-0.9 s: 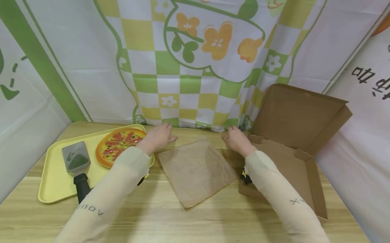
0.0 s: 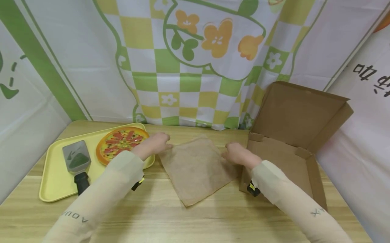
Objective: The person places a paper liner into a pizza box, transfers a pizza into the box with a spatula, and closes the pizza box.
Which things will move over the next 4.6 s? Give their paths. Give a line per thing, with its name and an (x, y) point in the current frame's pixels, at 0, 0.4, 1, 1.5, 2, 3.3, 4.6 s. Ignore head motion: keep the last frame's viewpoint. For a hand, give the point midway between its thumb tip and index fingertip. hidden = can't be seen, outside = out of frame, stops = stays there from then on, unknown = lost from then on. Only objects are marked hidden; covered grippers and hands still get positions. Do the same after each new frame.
brown paper liner: (197, 169) (197, 169) (197, 169) (196, 170) (196, 169) (194, 164) (197, 151)
left hand: (167, 143) (164, 145) (162, 154) (163, 156) (163, 156) (158, 146) (158, 135)
right hand: (218, 150) (220, 159) (220, 165) (219, 165) (220, 165) (223, 160) (227, 151)

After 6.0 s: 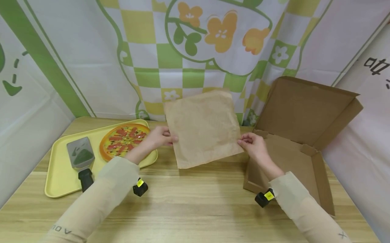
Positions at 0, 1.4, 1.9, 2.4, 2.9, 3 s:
brown paper liner: (203, 128) (207, 121) (213, 120) (226, 120) (241, 122) (245, 123)
left hand: (173, 136) (176, 139) (175, 136) (187, 134) (201, 133) (203, 132)
right hand: (233, 140) (235, 137) (239, 141) (250, 142) (264, 146) (267, 147)

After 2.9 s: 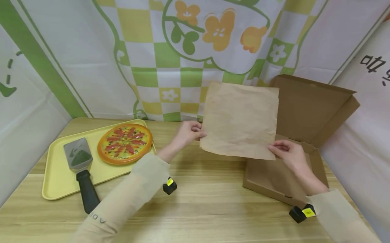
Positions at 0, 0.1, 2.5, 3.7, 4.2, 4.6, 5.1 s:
brown paper liner: (239, 121) (243, 122) (294, 155) (288, 166) (287, 169) (285, 170) (284, 169)
left hand: (200, 132) (202, 132) (249, 151) (247, 164) (250, 169) (252, 169) (245, 172)

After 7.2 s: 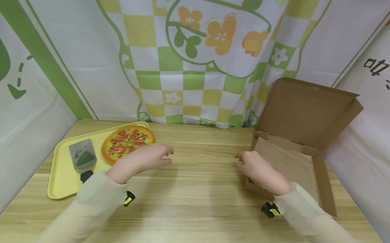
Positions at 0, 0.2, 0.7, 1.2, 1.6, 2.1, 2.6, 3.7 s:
left hand: (169, 157) (161, 157) (139, 159) (118, 158) (106, 158) (93, 161) (85, 163) unknown
right hand: (228, 159) (220, 159) (201, 158) (188, 156) (176, 153) (166, 152) (159, 153) (153, 150)

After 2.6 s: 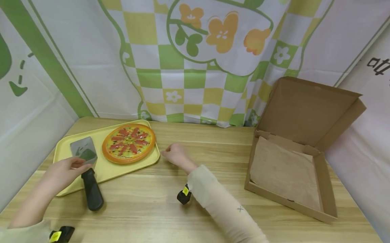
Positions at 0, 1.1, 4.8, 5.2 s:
metal spatula with black handle: (87, 171) hidden (63, 174) (65, 174)

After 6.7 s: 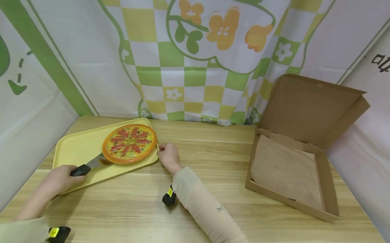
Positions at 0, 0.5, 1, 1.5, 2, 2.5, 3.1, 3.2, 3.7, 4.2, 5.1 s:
metal spatula with black handle: (90, 167) (90, 167) (88, 166) (88, 166) (91, 164) (98, 163) (106, 161) (108, 160) (121, 157) (133, 156) (157, 154)
round toy pizza: (129, 143) (129, 143) (127, 139) (127, 137) (130, 137) (138, 137) (147, 138) (149, 138) (162, 138) (173, 139) (196, 141)
left hand: (81, 177) (83, 176) (81, 174) (81, 174) (83, 174) (90, 173) (97, 172) (99, 172) (112, 169) (124, 167) (146, 163)
right hand: (154, 150) (154, 149) (154, 149) (155, 149) (155, 148) (166, 148) (185, 147) (190, 145) (209, 146) (228, 146) (265, 151)

